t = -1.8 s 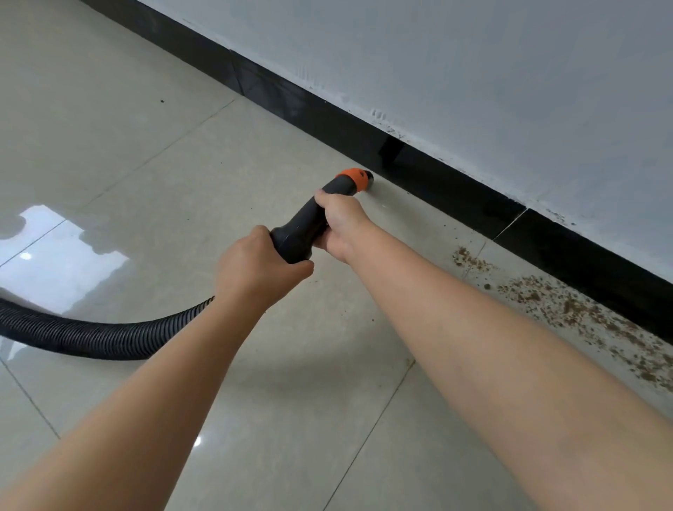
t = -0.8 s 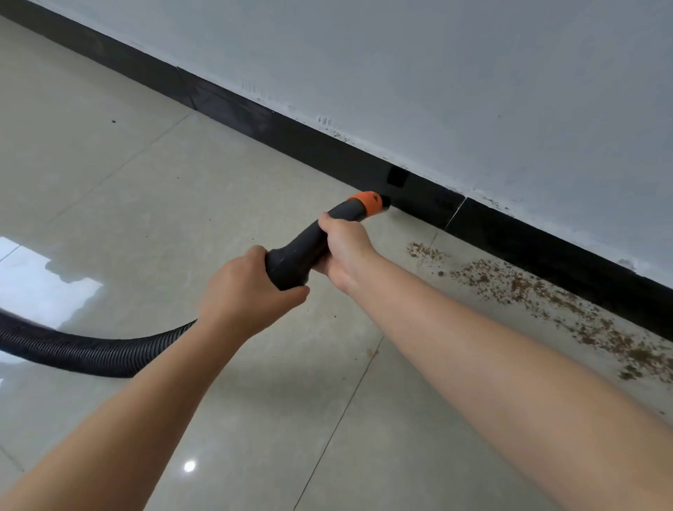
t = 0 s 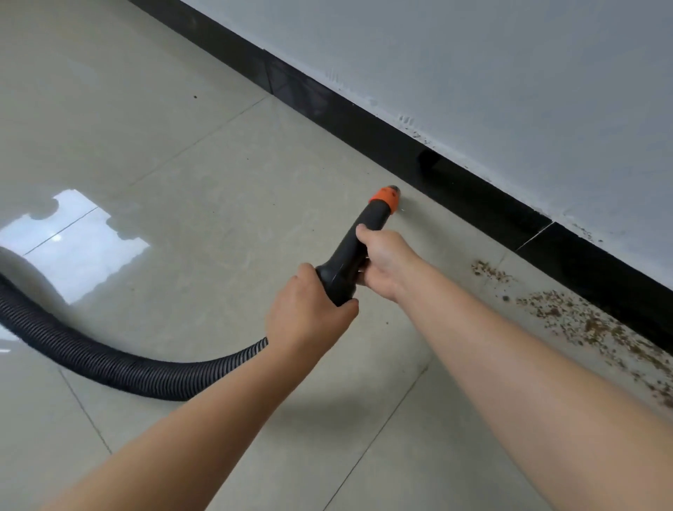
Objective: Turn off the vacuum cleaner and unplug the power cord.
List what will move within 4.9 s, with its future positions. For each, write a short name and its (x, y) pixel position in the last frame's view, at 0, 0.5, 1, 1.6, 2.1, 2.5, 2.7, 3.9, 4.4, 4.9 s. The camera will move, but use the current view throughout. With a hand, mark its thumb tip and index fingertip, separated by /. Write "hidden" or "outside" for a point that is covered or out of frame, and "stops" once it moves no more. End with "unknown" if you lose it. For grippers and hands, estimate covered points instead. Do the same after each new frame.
black vacuum hose with orange-trimmed handle: (347, 258) (322, 230) (256, 199) (187, 204) (155, 153) (174, 126) (202, 145) (365, 265) (394, 275) (344, 252)
left hand: (349, 293)/(322, 282) (321, 261)/(296, 249) (266, 231)/(241, 229) (190, 244)/(164, 231) (168, 183)/(148, 177) (188, 151)/(169, 141) (210, 175)/(190, 162) (332, 312)/(340, 290) (364, 328)/(370, 298) (311, 287)/(306, 243)
right hand: (352, 227)/(348, 237) (327, 201)/(329, 207) (277, 210)/(279, 198) (182, 178)/(202, 177) (147, 128)/(174, 122) (170, 108)/(189, 104) (199, 125)/(217, 123) (381, 244)/(397, 249) (411, 256)/(426, 263) (369, 234)/(390, 250)

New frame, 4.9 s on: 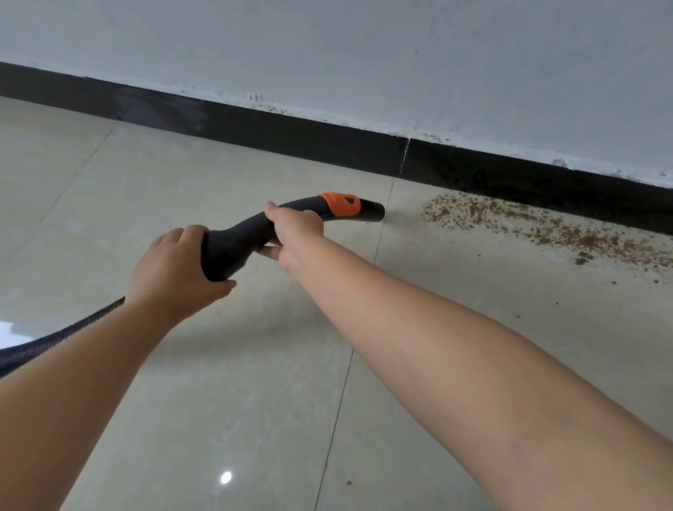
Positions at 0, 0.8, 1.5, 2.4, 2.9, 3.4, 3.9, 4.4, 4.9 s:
black vacuum hose with orange-trimmed handle: (246, 236) (308, 245) (300, 272) (353, 248) (368, 246) (367, 236) (411, 234) (441, 233) (379, 230)
left hand: (228, 279)/(205, 243) (281, 275)/(260, 248) (292, 305)/(263, 292) (344, 275)/(318, 263) (362, 274)/(338, 260) (362, 263)/(338, 254) (406, 258)/(382, 243) (436, 259)/(409, 239) (378, 260)/(349, 240)
right hand: (259, 210)/(291, 217) (316, 223)/(323, 226) (311, 246)/(311, 249) (364, 226)/(368, 226) (380, 224)/(385, 226) (377, 214)/(381, 218) (424, 213)/(424, 216) (450, 215)/(452, 219) (396, 207)/(396, 207)

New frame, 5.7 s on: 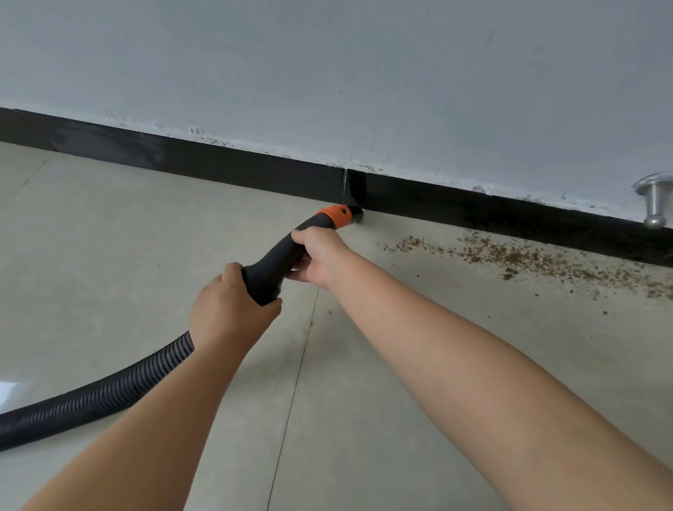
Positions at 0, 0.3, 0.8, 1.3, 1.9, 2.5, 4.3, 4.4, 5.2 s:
black vacuum hose with orange-trimmed handle: (277, 262) (336, 264) (250, 298) (334, 278) (315, 286) (335, 291) (333, 270) (320, 275) (381, 274)
left hand: (271, 292)/(244, 276) (331, 292)/(304, 273) (242, 329)/(214, 306) (330, 304)/(299, 285) (305, 313)/(284, 289) (333, 313)/(301, 298) (329, 292)/(300, 281) (320, 296)/(292, 286) (380, 291)/(352, 276)
right hand: (288, 242)/(295, 242) (350, 240)/(357, 241) (274, 268)/(289, 274) (348, 254)/(353, 260) (338, 261)/(344, 269) (358, 265)/(360, 275) unknown

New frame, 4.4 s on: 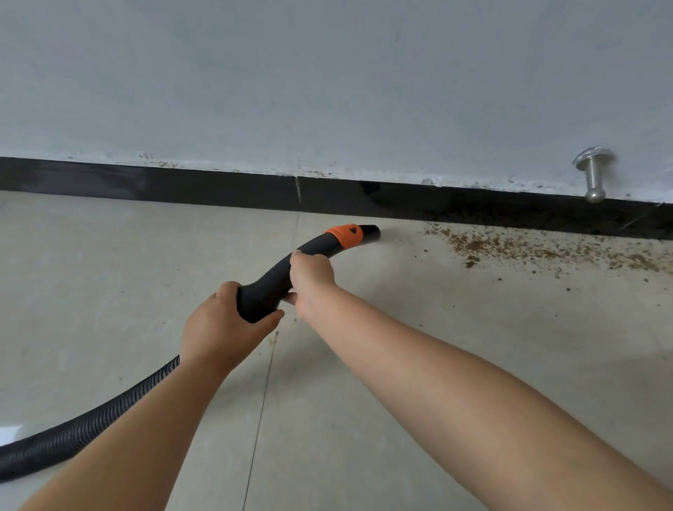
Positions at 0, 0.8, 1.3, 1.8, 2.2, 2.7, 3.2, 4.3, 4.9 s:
black vacuum hose with orange-trimmed handle: (273, 284) (332, 277) (273, 309) (295, 302) (273, 331) (340, 294) (335, 270) (393, 258) (303, 271)
left hand: (273, 305)/(244, 298) (331, 293)/(302, 282) (268, 325)/(240, 308) (292, 311)/(267, 302) (266, 352)/(235, 329) (339, 318)/(302, 297) (333, 298)/(302, 275) (387, 281)/(362, 258) (297, 304)/(269, 278)
right hand: (288, 255)/(295, 261) (347, 262)/(349, 260) (297, 283)/(308, 290) (321, 284)/(331, 286) (295, 316)/(307, 318) (362, 269)/(359, 276) (359, 235)/(364, 250) (419, 227)/(421, 242) (330, 236)/(341, 249)

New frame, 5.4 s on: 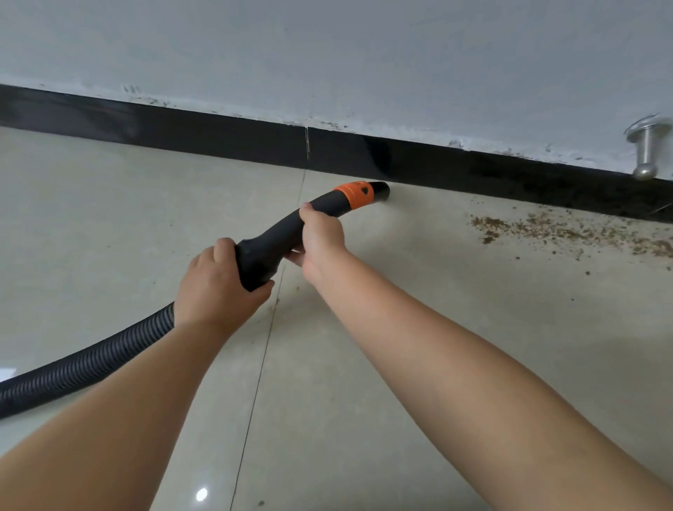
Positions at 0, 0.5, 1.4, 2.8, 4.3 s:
black vacuum hose with orange-trimmed handle: (274, 243) (409, 228) (311, 233) (334, 249) (338, 242)
left hand: (264, 278)/(231, 253) (403, 255)/(372, 225) (298, 273)/(269, 243) (312, 284)/(288, 251) (318, 280)/(292, 246)
right hand: (297, 207)/(306, 220) (433, 200)/(428, 211) (337, 204)/(343, 217) (362, 226)/(362, 232) (369, 215)/(370, 223)

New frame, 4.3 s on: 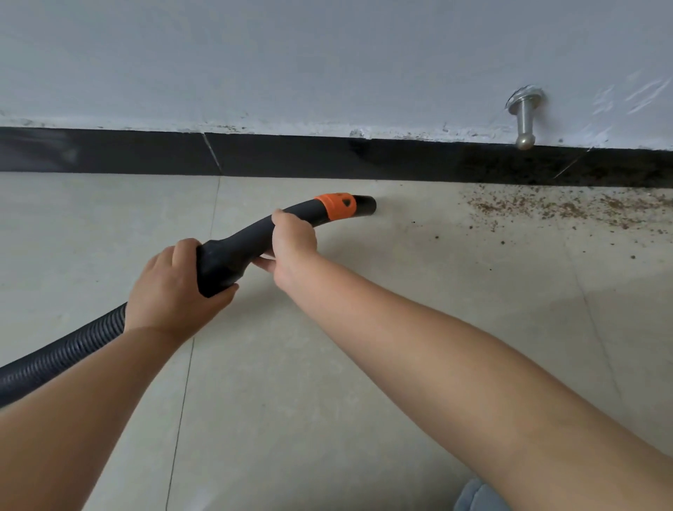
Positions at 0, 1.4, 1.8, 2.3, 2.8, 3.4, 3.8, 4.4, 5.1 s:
black vacuum hose with orange-trimmed handle: (244, 247) (250, 238) (332, 227) (238, 265) (324, 262) (398, 257) (419, 232) (357, 228) (409, 225)
left hand: (227, 288)/(194, 257) (234, 282)/(201, 251) (302, 261)/(287, 231) (218, 295)/(196, 269) (301, 285)/(282, 258) (390, 291)/(366, 260) (417, 268)/(391, 243) (347, 263)/(322, 239) (394, 254)/(373, 231)
right hand: (270, 216)/(280, 223) (272, 204)/(279, 214) (349, 197)/(348, 206) (252, 240)/(264, 245) (337, 238)/(343, 244) (422, 219)/(421, 235) (447, 194)/(446, 210) (392, 185)/(397, 205) (437, 188)/(438, 206)

